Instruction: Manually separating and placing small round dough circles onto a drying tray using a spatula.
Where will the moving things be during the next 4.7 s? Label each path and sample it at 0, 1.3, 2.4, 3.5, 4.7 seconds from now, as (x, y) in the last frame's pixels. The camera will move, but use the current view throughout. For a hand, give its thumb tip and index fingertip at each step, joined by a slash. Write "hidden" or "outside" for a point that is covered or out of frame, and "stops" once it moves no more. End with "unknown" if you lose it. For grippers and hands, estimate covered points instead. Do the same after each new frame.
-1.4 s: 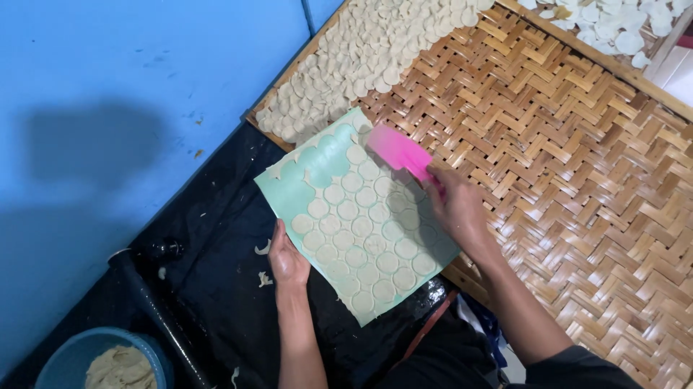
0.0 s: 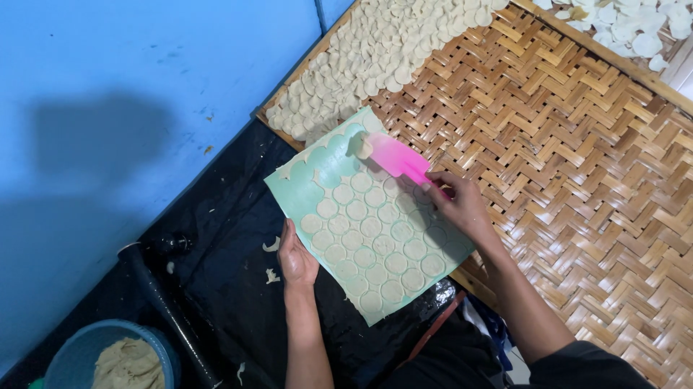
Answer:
pink spatula: (403, 161) (437, 108) (420, 157) (450, 80) (415, 142)
small dough circle: hidden (382, 141) (382, 141) (422, 62) hidden
right hand: (426, 186)/(427, 178) (456, 138)/(459, 128) (440, 180)/(443, 174) (463, 103)/(461, 105) (433, 164)/(438, 159)

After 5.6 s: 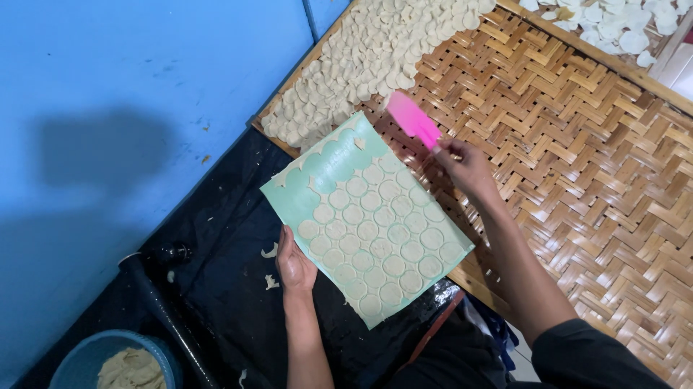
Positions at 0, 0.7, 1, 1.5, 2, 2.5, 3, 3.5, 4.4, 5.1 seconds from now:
pink spatula: (417, 122) (446, 81) (459, 84) (437, 166) (432, 177) (425, 175) (419, 171) (448, 103) (468, 75) (422, 176)
small dough circle: (387, 103) (419, 65) hidden hidden hidden hidden hidden hidden hidden hidden
small dough circle: (389, 162) (389, 162) (389, 162) (389, 162) (389, 162) (389, 162) (384, 157) (420, 81) (431, 58) hidden
right hand: (436, 151)/(434, 149) (457, 102)/(461, 103) (468, 105)/(475, 103) (457, 190)/(464, 181) (452, 198)/(461, 200) (446, 195)/(452, 192) (446, 197)/(443, 197) (465, 133)/(460, 136) (478, 98)/(487, 96) (442, 199)/(451, 190)

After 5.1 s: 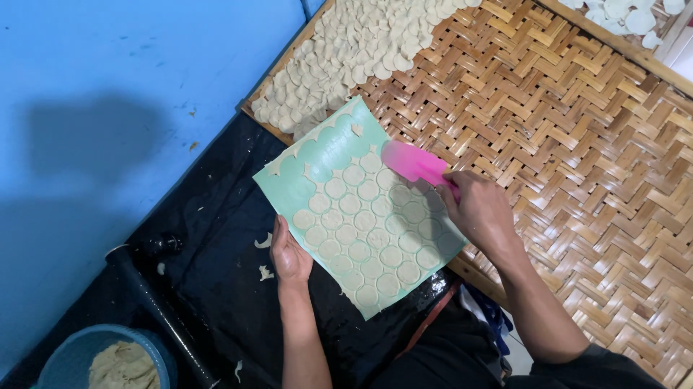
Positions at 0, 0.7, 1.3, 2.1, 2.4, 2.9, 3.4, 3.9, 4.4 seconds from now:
pink spatula: (418, 164) (406, 169) (433, 110) (466, 50) (473, 53) (408, 170) (396, 179) (389, 182) (432, 120)
small dough circle: (370, 162) (372, 161) (399, 94) (434, 35) stops
small dough circle: (353, 175) (353, 175) (353, 175) (353, 175) (353, 175) (353, 175) (353, 175) (353, 173) (399, 103)
right hand: (439, 188)/(448, 178) (436, 191)/(438, 178) (453, 140)/(453, 140) (475, 74)/(480, 74) (483, 79)/(491, 72) (438, 197)/(439, 184) (420, 204)/(424, 195) (417, 205)/(420, 194) (454, 147)/(454, 146)

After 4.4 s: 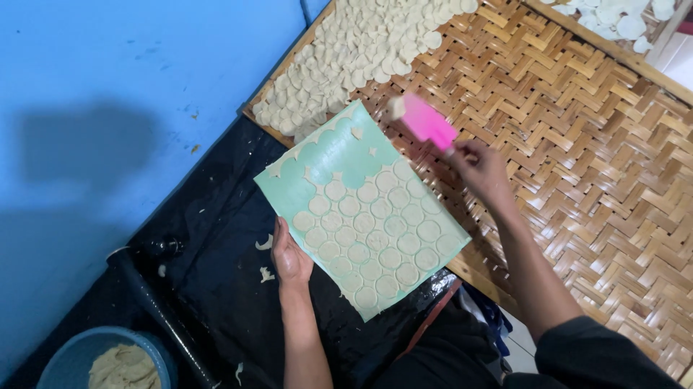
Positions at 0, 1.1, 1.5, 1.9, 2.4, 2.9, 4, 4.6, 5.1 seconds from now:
pink spatula: (429, 123) (466, 51) (394, 174) (373, 184) (391, 164) (378, 188) (453, 94) (475, 36) (455, 77)
small dough circle: (396, 107) (427, 39) hidden hidden hidden hidden hidden hidden hidden
small dough circle: (336, 190) (336, 190) (336, 190) (336, 190) (336, 190) (336, 190) (428, 71) (452, 15) hidden
right hand: (450, 150)/(450, 149) (484, 77)/(490, 74) (426, 200)/(426, 186) (405, 204)/(403, 192) (413, 191)/(415, 180) (406, 210)/(409, 201) (468, 128)/(467, 123) (481, 60)/(486, 56) (471, 109)/(478, 101)

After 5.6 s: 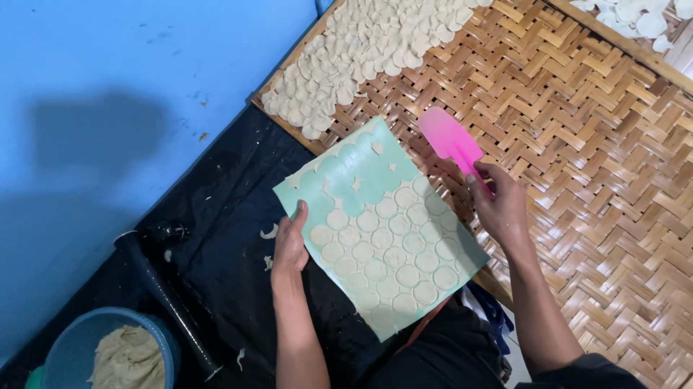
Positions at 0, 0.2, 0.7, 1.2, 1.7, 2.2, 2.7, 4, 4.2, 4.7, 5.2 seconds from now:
pink spatula: (454, 142) (452, 146) (434, 163) (427, 160) (440, 125) (498, 15) (511, 13) (399, 165) (395, 167) (398, 156) (511, 28)
green plastic sheet with cut dough: (381, 227) (365, 202) (357, 199) (358, 198) (362, 196) (365, 196) (366, 194) (359, 184) stops
small dough circle: (422, 186) (422, 186) (422, 186) (422, 186) (413, 104) outside outside hidden hidden hidden hidden
small dough circle: (406, 198) (406, 198) (406, 198) (406, 198) (406, 198) (406, 198) (406, 198) (406, 198) (366, 159) (367, 149) (499, 0)
left hand: (302, 202)/(314, 198) (283, 201)/(297, 192) (282, 205)/(295, 194) (282, 206)/(301, 200) (281, 206)/(297, 197) (284, 205)/(292, 191) (286, 205)/(292, 192) (277, 193)/(293, 188) (277, 193)/(292, 186) (279, 193)/(300, 206) (279, 188)/(296, 194)
right hand: (471, 177)/(477, 165) (472, 182)/(478, 171) (454, 190)/(461, 182) (448, 187)/(454, 179) (460, 159)/(459, 161) (507, 44)/(512, 44) (521, 41)/(530, 37) (427, 189)/(430, 180) (421, 189)/(426, 177) (426, 185)/(425, 178) (516, 61)/(522, 61)

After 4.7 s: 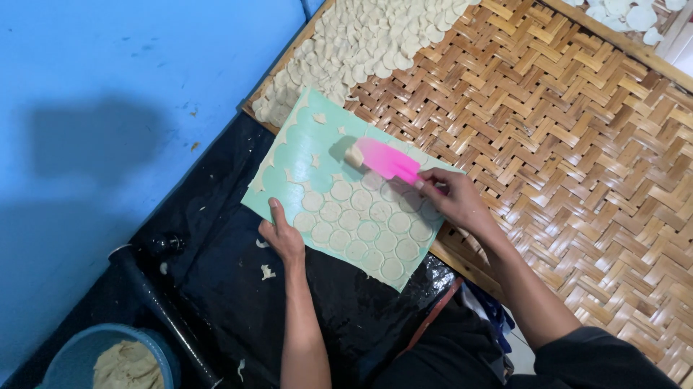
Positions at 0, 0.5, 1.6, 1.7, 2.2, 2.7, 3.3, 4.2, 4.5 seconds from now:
pink spatula: (390, 161) (494, 33) (425, 140) (413, 164) (382, 186) (366, 170) (377, 188) (451, 104) (516, 26)
small dough circle: (354, 157) (469, 13) hidden hidden hidden hidden hidden hidden hidden
small dough circle: (341, 190) (341, 190) (341, 190) (341, 190) (341, 190) (341, 190) (341, 190) (426, 83) (488, 3)
left hand: (273, 202)/(295, 214) (273, 197)/(290, 203) (274, 198)/(294, 217) (273, 198)/(293, 200) (273, 198)/(293, 201) (270, 199)/(286, 193) (272, 200)/(293, 202) stops
right hand: (419, 188)/(417, 182) (501, 64)/(507, 64) (456, 167)/(455, 158) (445, 189)/(445, 178) (412, 207)/(415, 199) (398, 192)/(398, 180) (406, 206)/(407, 196) (470, 135)/(472, 130) (521, 58)/(527, 57)

